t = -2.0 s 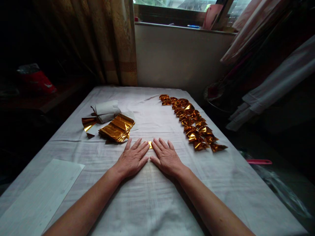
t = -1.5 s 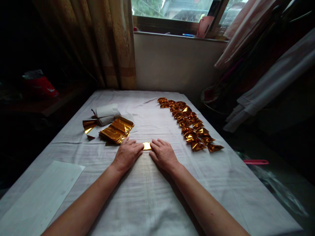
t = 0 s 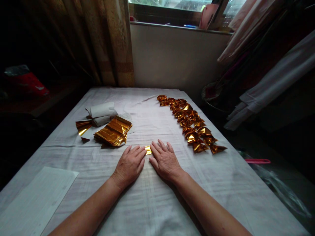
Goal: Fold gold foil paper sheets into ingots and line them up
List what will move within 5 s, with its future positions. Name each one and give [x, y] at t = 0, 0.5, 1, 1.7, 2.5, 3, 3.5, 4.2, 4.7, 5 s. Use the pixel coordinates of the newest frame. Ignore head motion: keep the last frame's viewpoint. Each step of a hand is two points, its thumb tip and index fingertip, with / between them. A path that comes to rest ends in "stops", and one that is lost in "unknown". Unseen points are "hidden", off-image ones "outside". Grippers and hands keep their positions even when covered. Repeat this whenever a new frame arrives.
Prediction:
gold foil paper ingot: [148, 150] [148, 150] [146, 151] [146, 147] [146, 130] [142, 128] [143, 130] [143, 132] stops
left hand: [143, 159]/[147, 151] [145, 160]/[147, 151] [141, 156]/[141, 150] [142, 147]/[140, 146] [139, 131]/[139, 132] [138, 131]/[137, 128] [137, 130]/[137, 130] [135, 130]/[136, 132] stops
right hand: [149, 158]/[148, 146] [151, 157]/[150, 146] [151, 153]/[150, 147] [154, 146]/[153, 145] [150, 130]/[149, 129] [150, 131]/[147, 129] [150, 129]/[147, 129] [150, 130]/[146, 132] stops

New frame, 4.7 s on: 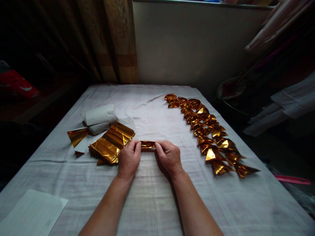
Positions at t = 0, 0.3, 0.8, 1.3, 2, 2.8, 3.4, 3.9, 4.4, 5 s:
gold foil paper ingot: [148, 145] [147, 145] [148, 145] [149, 145] [147, 145] [147, 146] [149, 144] [160, 131] [170, 114] [170, 111]
right hand: [157, 143]/[152, 146] [156, 144]/[151, 147] [157, 143]/[152, 146] [157, 143]/[153, 147] [155, 145]/[152, 148] [155, 145]/[152, 150] [160, 143]/[158, 145] [170, 131]/[169, 133] [177, 115]/[177, 113] [161, 118]/[166, 113]

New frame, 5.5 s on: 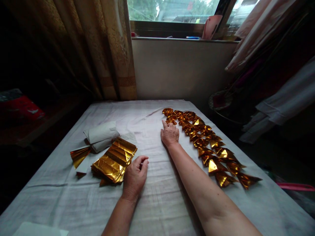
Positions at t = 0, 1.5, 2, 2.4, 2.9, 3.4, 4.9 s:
left hand: [146, 161]/[148, 160] [146, 161]/[148, 160] [146, 161]/[148, 160] [146, 161]/[148, 160] [146, 161]/[148, 160] [146, 161]/[148, 160] [126, 166]/[126, 161]
right hand: [163, 130]/[163, 121] [165, 127]/[166, 120] [165, 128]/[165, 121] [171, 122]/[171, 120] [178, 119]/[176, 121] [172, 121]/[172, 122] [158, 159]/[153, 158]

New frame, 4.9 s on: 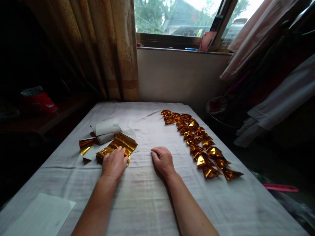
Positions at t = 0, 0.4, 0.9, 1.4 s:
flat gold foil sheet: [124, 144] [125, 145] [126, 144] [134, 145]
right hand: [153, 152]/[150, 152] [153, 152]/[149, 152] [153, 153]/[149, 147] [147, 155]/[143, 143]

